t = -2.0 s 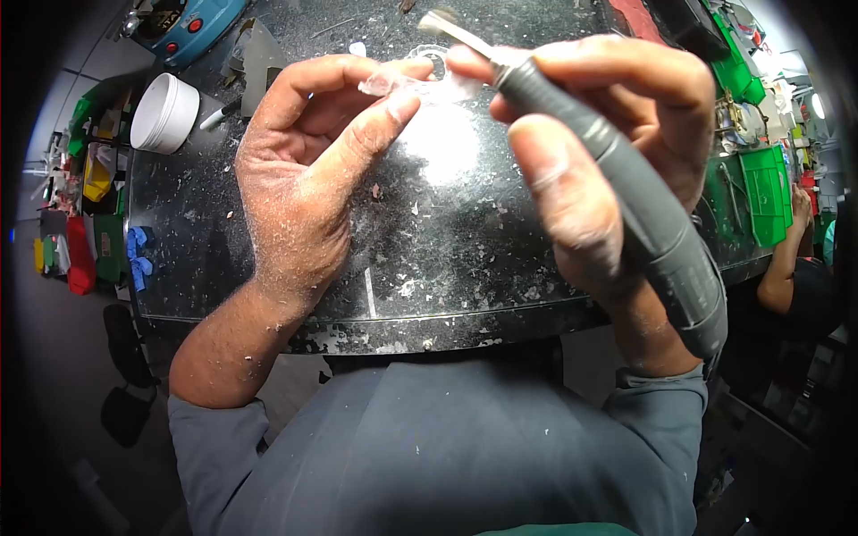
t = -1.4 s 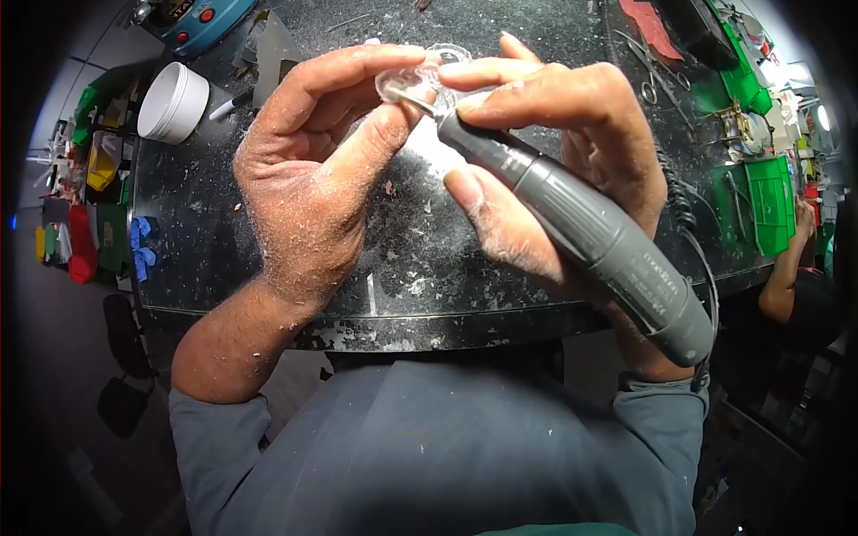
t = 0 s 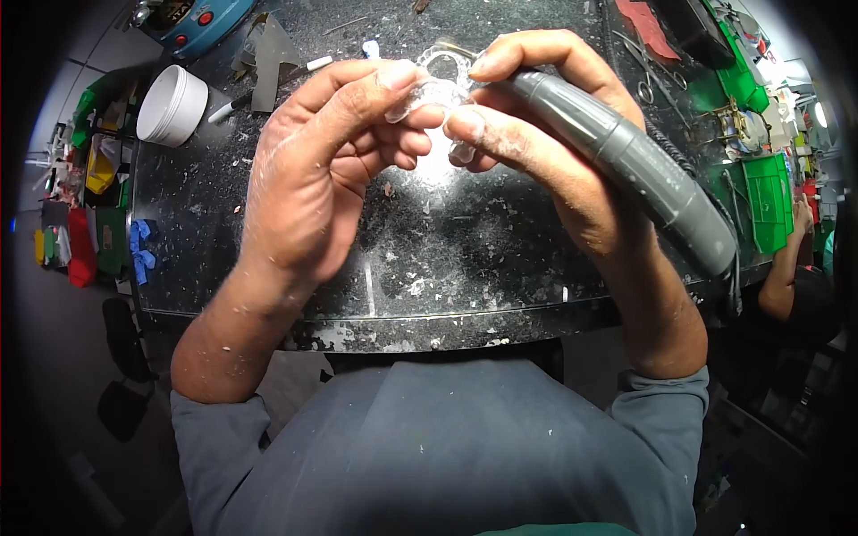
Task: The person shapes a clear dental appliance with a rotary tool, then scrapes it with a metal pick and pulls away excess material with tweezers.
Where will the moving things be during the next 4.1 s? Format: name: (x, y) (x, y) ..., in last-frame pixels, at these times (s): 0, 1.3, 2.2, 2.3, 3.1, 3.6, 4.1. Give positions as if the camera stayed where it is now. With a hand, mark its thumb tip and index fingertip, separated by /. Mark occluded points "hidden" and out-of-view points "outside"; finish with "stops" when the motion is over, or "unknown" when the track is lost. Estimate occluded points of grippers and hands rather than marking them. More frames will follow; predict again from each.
dark gray rotary tool: (617, 147) (636, 149) (660, 143) (678, 160) (587, 202) stops
clear dental appliance: (440, 99) (444, 133) (448, 103) (442, 96) (437, 84) stops
left hand: (371, 79)/(413, 74) (410, 99)/(450, 97) (392, 84)/(435, 60) (390, 83)/(429, 58) (356, 82)/(422, 49) (358, 87)/(426, 51) (383, 88)/(425, 50)
right hand: (480, 120)/(487, 60) (496, 101)/(499, 47) (525, 66)/(533, 19) (540, 36)/outside (457, 171)/(497, 75) (455, 167)/(476, 81) (463, 170)/(474, 93)

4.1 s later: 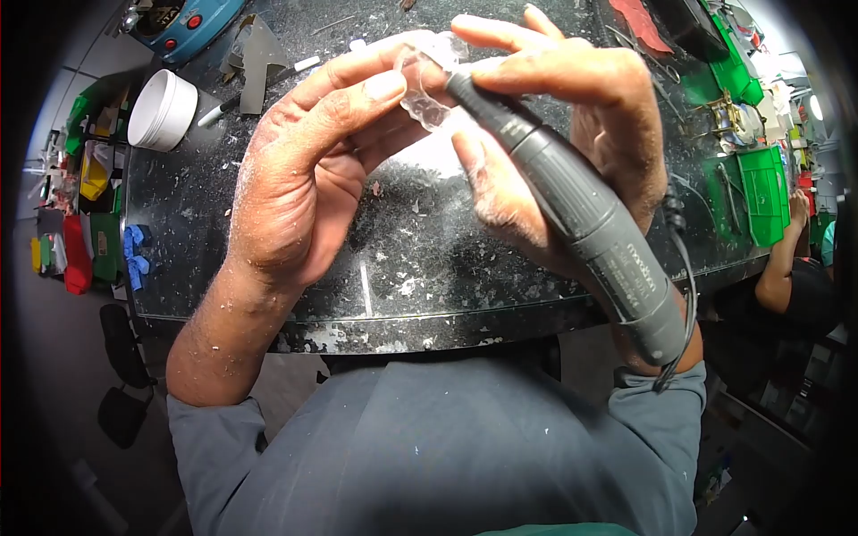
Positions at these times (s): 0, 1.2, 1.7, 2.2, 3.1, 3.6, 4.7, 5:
dark gray rotary tool: (572, 197) hidden hidden (581, 219) (574, 211) (586, 213) stops
clear dental appliance: (424, 80) (420, 60) (424, 61) (421, 64) (427, 85) stops
left hand: (364, 86)/(408, 47) (366, 89)/(390, 31) (365, 87)/(394, 31) (364, 86)/(397, 31) (364, 86)/(415, 43) (370, 90)/(415, 43) (391, 104)/(418, 51) (394, 105)/(420, 51)

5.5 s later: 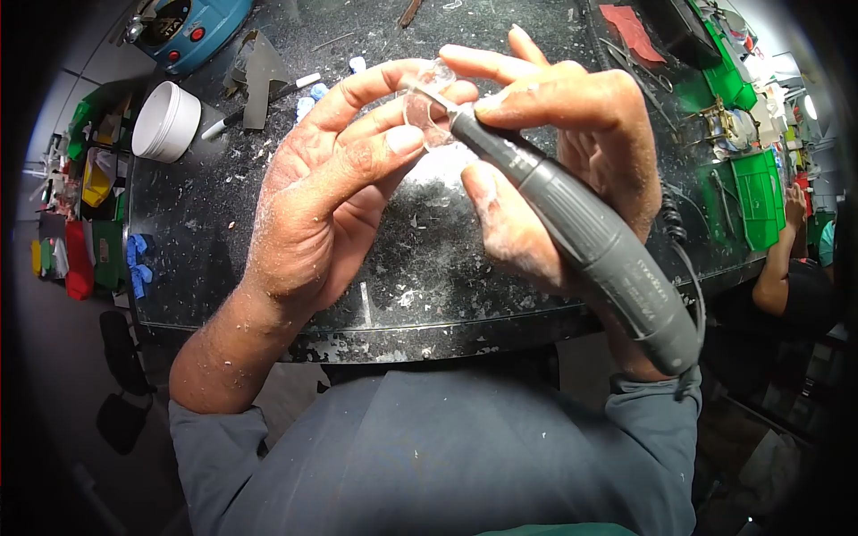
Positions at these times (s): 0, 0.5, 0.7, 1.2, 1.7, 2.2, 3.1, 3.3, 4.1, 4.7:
dark gray rotary tool: (581, 225) (570, 232) (562, 232) (563, 234) (543, 239) (540, 250) (542, 263) (546, 256) (536, 265) (537, 270)
clear dental appliance: (425, 103) (418, 103) (417, 102) (416, 104) (404, 105) (404, 105) (413, 102) (414, 99) (405, 84) (404, 81)
left hand: (399, 132)/(422, 68) (382, 118)/(423, 73) (378, 114)/(414, 73) (384, 122)/(414, 72) (401, 135)/(414, 97) (404, 142)/(407, 96) (391, 139)/(386, 103) (391, 140)/(386, 102) (377, 149)/(377, 119) (366, 138)/(372, 116)
right hand: (461, 188)/(491, 108) (477, 158)/(494, 103) (471, 153)/(497, 103) (466, 164)/(489, 118) (446, 177)/(472, 119) (446, 193)/(474, 134) (436, 210)/(442, 152) (449, 203)/(482, 133) (437, 216)/(462, 146) (439, 221)/(457, 151)

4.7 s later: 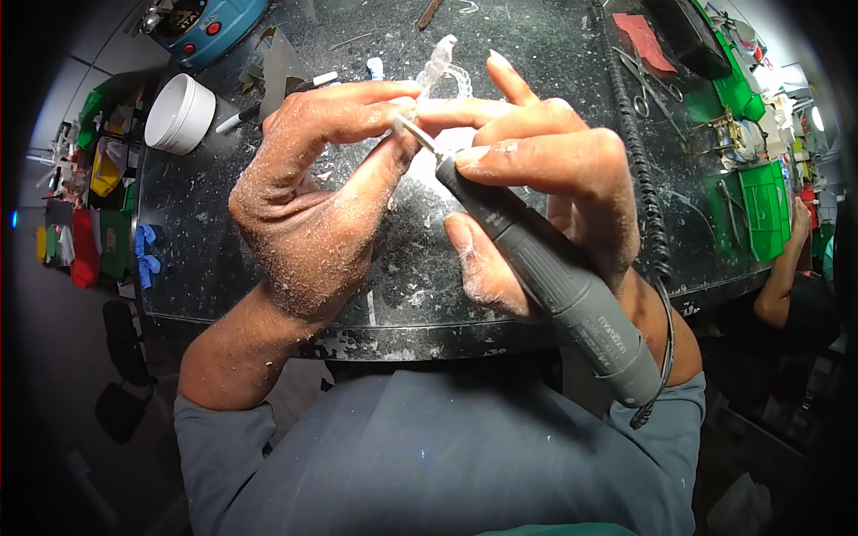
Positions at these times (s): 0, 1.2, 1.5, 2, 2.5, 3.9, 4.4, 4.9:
dark gray rotary tool: (552, 271) (560, 241) (553, 251) (556, 243) (528, 261) (562, 247) (557, 257) (653, 196)
clear dental appliance: (426, 83) (424, 80) (425, 86) (424, 86) (417, 89) (435, 85) (442, 77) (407, 110)
left hand: (387, 137)/(394, 116) (407, 140)/(386, 113) (407, 140)/(389, 113) (399, 141)/(385, 111) (392, 137)/(387, 116) (405, 143)/(413, 89) (391, 131)/(407, 82) (386, 118)/(418, 67)
right hand: (457, 221)/(481, 153) (463, 192)/(487, 122) (457, 206)/(486, 133) (457, 204)/(483, 135) (434, 214)/(452, 148) (473, 189)/(544, 110) (451, 223)/(512, 144) (574, 141)/(609, 43)

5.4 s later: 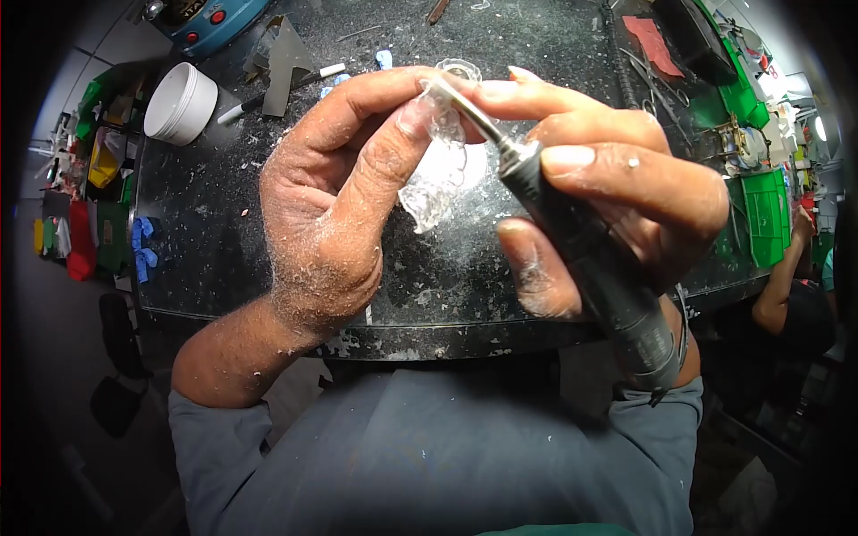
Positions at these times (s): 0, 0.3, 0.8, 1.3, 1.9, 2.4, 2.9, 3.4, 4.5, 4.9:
dark gray rotary tool: (594, 257) (577, 262) (577, 269) (645, 219) (614, 228) (620, 243) (591, 258) (593, 266) (585, 258) (583, 265)
clear dental appliance: (441, 161) (439, 167) (441, 171) (460, 193) (452, 110) (434, 103) (441, 116) (447, 118) (432, 107) (435, 107)
left hand: (408, 126)/(441, 84) (414, 131)/(446, 85) (420, 138)/(453, 100) (452, 156)/(491, 123) (421, 112)/(426, 55) (431, 126)/(417, 63) (415, 133)/(426, 78) (422, 127)/(419, 90) (410, 123)/(410, 65) (416, 118)/(413, 69)
right hand: (491, 228)/(579, 139) (475, 216)/(559, 146) (475, 225)/(547, 162) (542, 198)/(641, 54) (490, 159)/(570, 73) (516, 183)/(575, 110) (485, 220)/(519, 153) (484, 217)/(528, 144) (474, 219)/(502, 149) (477, 221)/(514, 150)

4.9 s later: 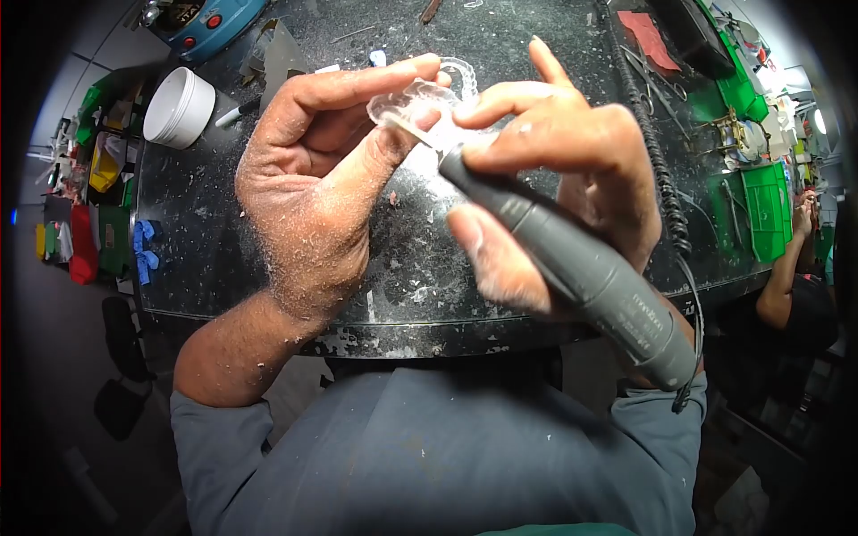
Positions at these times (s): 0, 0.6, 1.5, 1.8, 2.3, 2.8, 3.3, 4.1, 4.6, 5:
dark gray rotary tool: (572, 257) (580, 254) (620, 168) (638, 152) (657, 211) (568, 246) (568, 254) (589, 256) (630, 228) (623, 184)
clear dental appliance: (422, 105) (419, 100) (440, 97) (454, 76) (421, 111) (414, 112) (403, 119) (413, 111) (423, 109) (437, 122)
left hand: (404, 115)/(399, 67) (405, 118)/(397, 80) (409, 117)/(410, 63) (388, 102)/(419, 47) (428, 113)/(441, 72) (428, 139)/(437, 93) (413, 127)/(423, 92) (413, 132)/(423, 89) (431, 135)/(423, 90) (444, 154)/(449, 84)
right hand: (466, 216)/(497, 142) (474, 198)/(509, 132) (490, 126)/(497, 75) (515, 101)/(519, 57) (559, 132)/(545, 38) (467, 201)/(522, 109) (469, 210)/(517, 129) (468, 217)/(508, 146) (540, 201)/(601, 57) (497, 129)/(516, 59)

